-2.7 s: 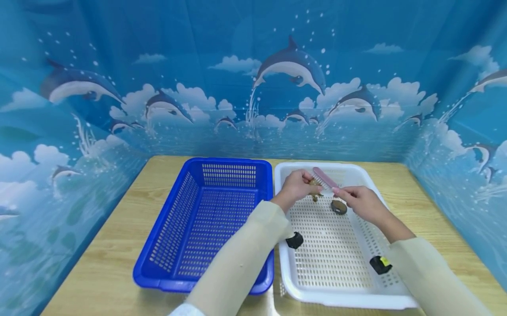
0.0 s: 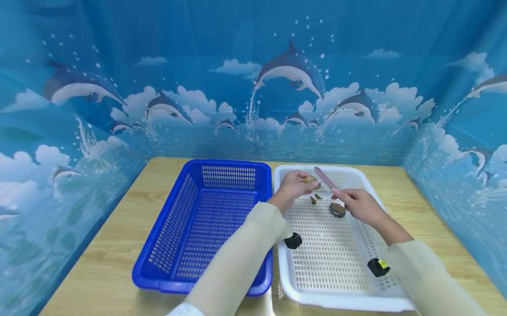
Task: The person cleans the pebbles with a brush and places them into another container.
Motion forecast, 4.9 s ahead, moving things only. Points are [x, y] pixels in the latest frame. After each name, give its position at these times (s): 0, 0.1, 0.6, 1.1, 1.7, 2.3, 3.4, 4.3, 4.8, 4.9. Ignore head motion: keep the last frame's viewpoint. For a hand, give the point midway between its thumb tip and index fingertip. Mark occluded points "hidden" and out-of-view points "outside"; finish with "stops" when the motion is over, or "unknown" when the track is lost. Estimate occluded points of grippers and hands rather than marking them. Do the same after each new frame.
pink brush: [327, 181] [327, 181] [329, 181] [325, 183] [318, 184] [323, 184] [322, 191] [323, 190] [330, 188] [330, 188]
tan pebble: [309, 179] [309, 179] [308, 175] [308, 170] [281, 165] [241, 169] hidden hidden hidden hidden
left hand: [316, 182] [316, 181] [311, 173] [313, 165] [285, 160] [244, 165] [207, 191] [209, 194] [227, 179] [239, 174]
right hand: [333, 193] [332, 194] [334, 194] [329, 194] [323, 196] [327, 198] [328, 201] [330, 200] [336, 199] [337, 199]

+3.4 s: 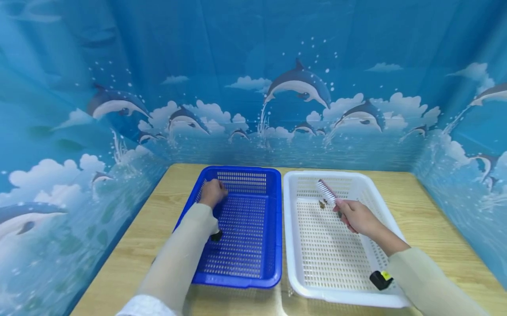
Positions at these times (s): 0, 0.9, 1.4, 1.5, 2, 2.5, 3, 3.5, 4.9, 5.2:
pink brush: [329, 194] [330, 193] [336, 191] [336, 191] [341, 187] [346, 185] [352, 185] [353, 184] [347, 186] [347, 186]
left hand: [222, 194] [224, 197] [240, 183] [251, 178] [292, 174] [317, 183] [335, 185] [340, 199] [344, 210] [345, 209]
right hand: [335, 204] [336, 203] [341, 202] [343, 202] [347, 200] [352, 199] stops

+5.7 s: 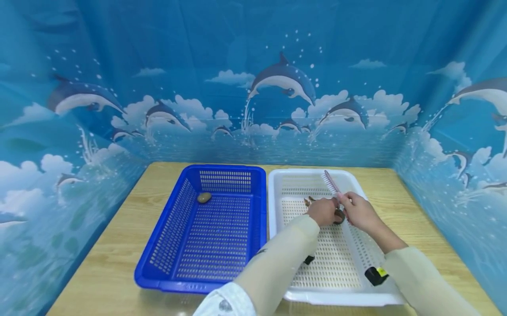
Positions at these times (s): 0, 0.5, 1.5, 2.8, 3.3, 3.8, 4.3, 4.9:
pink brush: [333, 184] [335, 183] [326, 184] [320, 191] [319, 191] [321, 189] [321, 188] [318, 190]
dark muddy pebble: [338, 215] [333, 213] [313, 198] [310, 198] [312, 198] [312, 196] [307, 190] [305, 190]
left hand: [340, 215] [333, 217] [318, 196] [313, 195] [316, 198] [314, 195] [311, 189] [308, 189]
right hand: [339, 198] [340, 196] [332, 196] [326, 202] stops

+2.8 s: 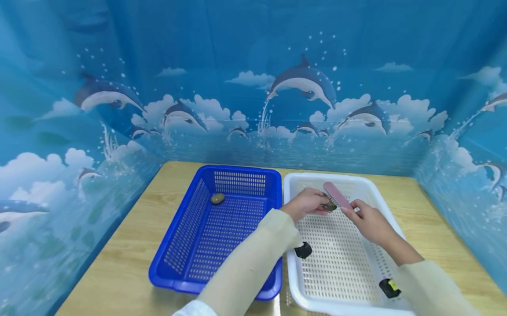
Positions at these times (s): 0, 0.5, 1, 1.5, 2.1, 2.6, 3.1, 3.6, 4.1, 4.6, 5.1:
dark muddy pebble: [330, 204] [332, 203] [332, 201] [326, 195] [324, 196] [326, 198] [328, 199] [326, 195] [323, 193] [324, 195] [326, 198]
left hand: [331, 201] [334, 204] [332, 200] [328, 194] [326, 194] [327, 199] [330, 199] [328, 194] [324, 191] [326, 196] [328, 198]

